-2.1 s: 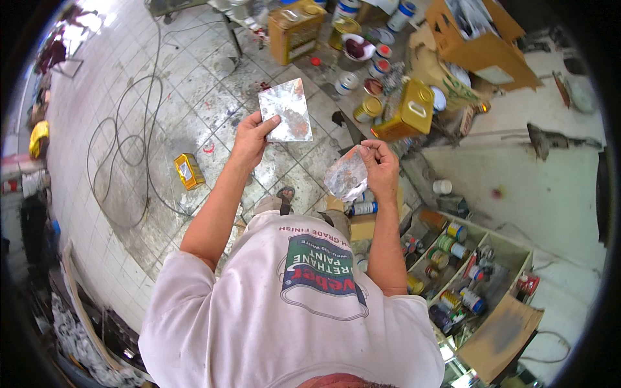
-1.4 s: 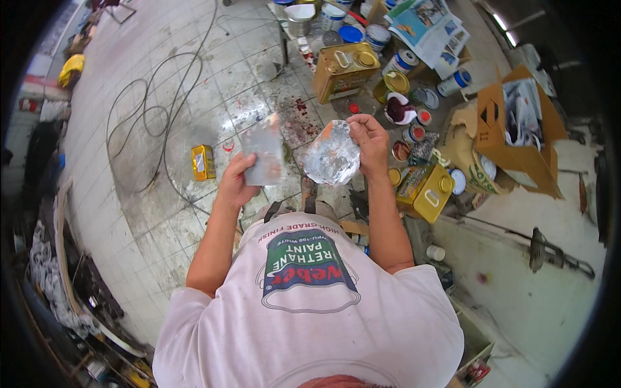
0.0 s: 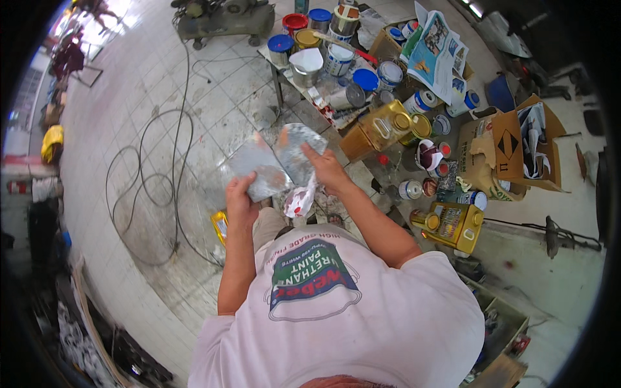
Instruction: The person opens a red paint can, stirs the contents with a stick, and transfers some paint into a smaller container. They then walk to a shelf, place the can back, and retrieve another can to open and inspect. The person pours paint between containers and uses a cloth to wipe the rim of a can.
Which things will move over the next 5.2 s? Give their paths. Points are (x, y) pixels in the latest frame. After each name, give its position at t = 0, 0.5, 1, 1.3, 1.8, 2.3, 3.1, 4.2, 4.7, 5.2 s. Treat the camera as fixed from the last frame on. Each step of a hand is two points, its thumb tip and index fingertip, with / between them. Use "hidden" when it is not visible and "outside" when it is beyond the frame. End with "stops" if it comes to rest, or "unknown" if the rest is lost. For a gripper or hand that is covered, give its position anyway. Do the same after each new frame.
rectangular metal scraper sheet: (255, 169) (264, 82) (354, 92) (359, 97) (374, 103) (342, 70) (345, 85) (320, 50) (318, 45) (319, 43)
rounded paint-stained metal sheet: (299, 151) (274, 120) (334, 114) (340, 113) (350, 116) (319, 85) (313, 92) (289, 54) (296, 40) (298, 35)
white paint-stained rag: (300, 199) (264, 164) (309, 135) (315, 128) (316, 121) (284, 94) (279, 99) (260, 63) (268, 50) (272, 45)
red-tipped wooden stir stick: (344, 46) (344, 46) (344, 46) (349, 57) (338, 31) outside (296, 21) (307, 22) outside outside
left hand: (248, 174)/(250, 165) (255, 97)/(261, 97) (326, 55)/(329, 53) (324, 49)/(326, 47) (315, 25)/(317, 25) outside/(256, 0) (298, 23)/(297, 24) (304, 28)/(301, 28) outside outside
right hand: (302, 147)/(302, 152) (280, 115)/(278, 111) (336, 114)/(337, 111) (341, 114)/(343, 113) (349, 116)/(354, 118) (327, 84)/(328, 92) (319, 96)/(322, 99) (295, 57)/(305, 61) (298, 44)/(308, 47) (302, 39)/(310, 44)

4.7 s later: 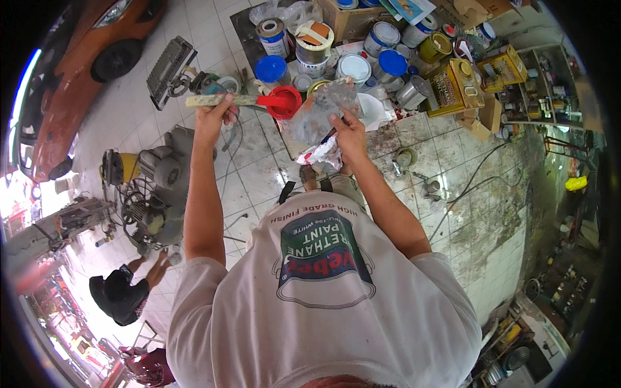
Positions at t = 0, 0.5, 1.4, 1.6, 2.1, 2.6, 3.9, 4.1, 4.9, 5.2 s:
rectangular metal scraper sheet: (340, 94) (332, 90) (329, 91) (330, 91) (376, 94) (370, 94) (262, 249) (264, 257) (255, 288) (264, 281)
rounded paint-stained metal sheet: (317, 115) (305, 110) (304, 111) (304, 111) (350, 118) (349, 124) (311, 204) (304, 208) (278, 244) (278, 243)
white paint-stained rag: (321, 153) (308, 145) (305, 145) (306, 145) (349, 158) (351, 165) (334, 221) (333, 226) (312, 262) (314, 264)
red-tipped wooden stir stick: (237, 100) (217, 97) (224, 101) (225, 101) (251, 113) (262, 116) (250, 115) stops
left hand: (230, 95)/(234, 100) (198, 93)/(208, 93) (202, 96)/(213, 96) (202, 98)/(211, 99) (237, 111)/(243, 116) (247, 117)/(256, 119) (244, 249)/(240, 245) (247, 253)/(242, 248) (240, 283)/(232, 277) (247, 276)/(238, 269)
right hand: (331, 116)/(331, 105) (320, 109)/(322, 100) (319, 108)/(320, 99) (321, 109)/(321, 100) (372, 120)/(369, 111) (373, 123)/(370, 115) (314, 192)/(309, 185) (306, 194)/(300, 182) (281, 240)/(272, 220) (283, 240)/(272, 216)

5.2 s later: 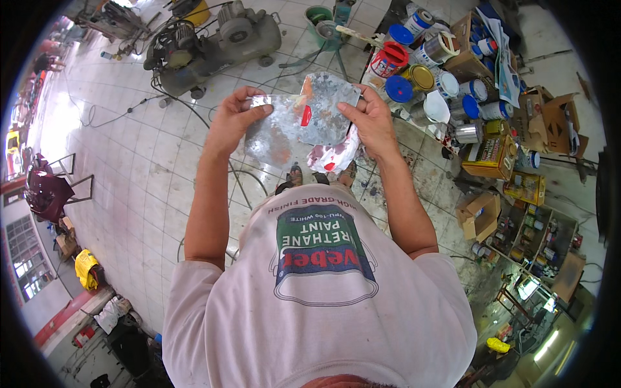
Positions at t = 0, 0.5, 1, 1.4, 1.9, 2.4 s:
rectangular metal scraper sheet: (273, 131) (287, 126) (291, 126) (289, 124) (290, 121) (296, 111)
rounded paint-stained metal sheet: (326, 108) (340, 104) (346, 104) (348, 104) (351, 103) (391, 119)
white paint-stained rag: (333, 156) (341, 153) (346, 155) (347, 155) (349, 155) (379, 159)
left hand: (268, 108)/(265, 97) (282, 103)/(279, 90) (284, 101)/(280, 89) (284, 100)/(281, 86) (285, 98)/(282, 85) (293, 93)/(293, 92)
right hand: (339, 105)/(344, 85) (350, 101)/(354, 84) (356, 101)/(362, 83) unknown

